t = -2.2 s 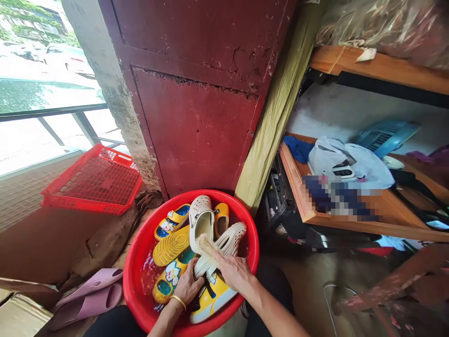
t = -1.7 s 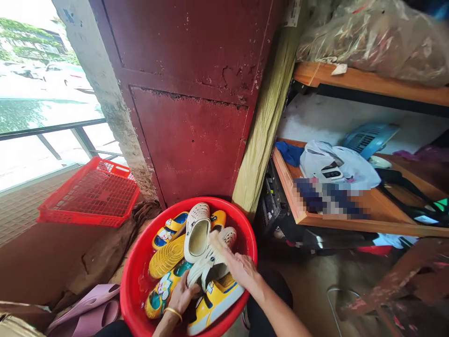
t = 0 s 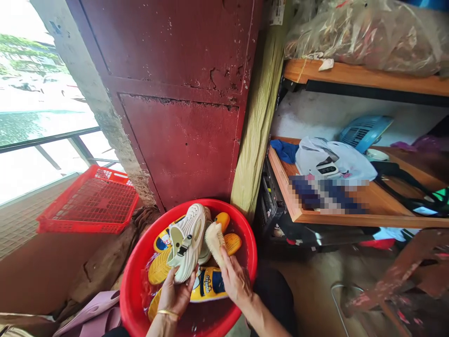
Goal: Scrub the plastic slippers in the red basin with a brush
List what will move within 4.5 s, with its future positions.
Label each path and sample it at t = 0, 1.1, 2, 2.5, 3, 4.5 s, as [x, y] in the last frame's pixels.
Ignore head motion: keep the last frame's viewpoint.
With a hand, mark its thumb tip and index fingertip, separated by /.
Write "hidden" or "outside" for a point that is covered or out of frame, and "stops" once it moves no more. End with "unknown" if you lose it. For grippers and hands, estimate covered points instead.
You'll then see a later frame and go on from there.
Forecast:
scrub brush with blue handle: [218, 247] [234, 241] [243, 244] [241, 244] [242, 243] hidden
cream plastic clog: [187, 242] [193, 252] [199, 230] [218, 235] [214, 237] [221, 242]
cream plastic clog: [206, 239] [206, 239] [199, 229] [197, 226] [193, 231] [193, 231]
left hand: [185, 267]/[186, 259] [188, 286]/[187, 288] [201, 255]/[193, 253] [204, 261]/[203, 256] [205, 261]/[202, 260] [200, 284]/[213, 276]
right hand: [222, 274]/[212, 256] [237, 250]/[236, 237] [239, 244]/[241, 235] stops

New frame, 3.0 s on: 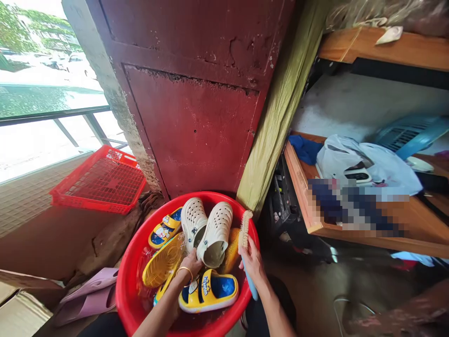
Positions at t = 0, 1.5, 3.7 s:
scrub brush with blue handle: [246, 245] hidden [237, 268]
cream plastic clog: [215, 234] [224, 247] outside
left hand: [204, 257]/[201, 255] [196, 287]/[211, 282] outside

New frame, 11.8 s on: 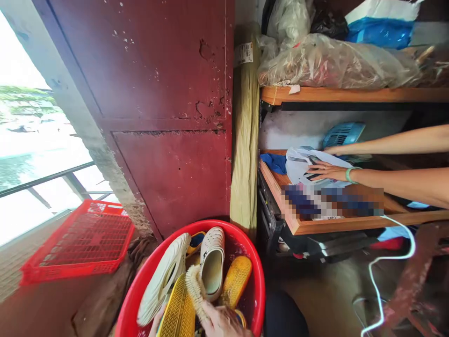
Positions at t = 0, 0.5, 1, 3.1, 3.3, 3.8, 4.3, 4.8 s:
scrub brush with blue handle: hidden [225, 274] [255, 271] hidden [186, 324] [191, 309] [203, 310] [194, 286]
yellow and teal cartoon slipper: [178, 310] [192, 274] [203, 245] [190, 259] stops
small yellow child's slipper: [236, 281] [236, 281] [236, 281] hidden hidden hidden hidden [189, 306]

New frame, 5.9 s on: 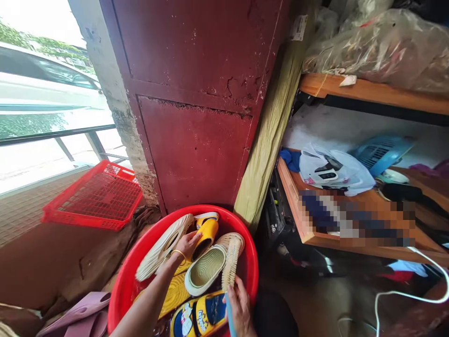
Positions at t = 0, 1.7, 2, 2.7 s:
scrub brush with blue handle: [229, 279] [224, 278] [223, 270] [203, 272]
yellow slipper with ridged sole: [173, 293] [161, 314] [158, 307] [158, 258]
small yellow child's slipper: [204, 235] [196, 244] stops
left hand: [201, 230]/[201, 232] [178, 324]/[180, 308] [180, 313]/[180, 305] [168, 270]/[181, 261]
right hand: [231, 285]/[229, 276] [224, 284]/[227, 273] [219, 286]/[223, 272] [201, 295]/[215, 267]

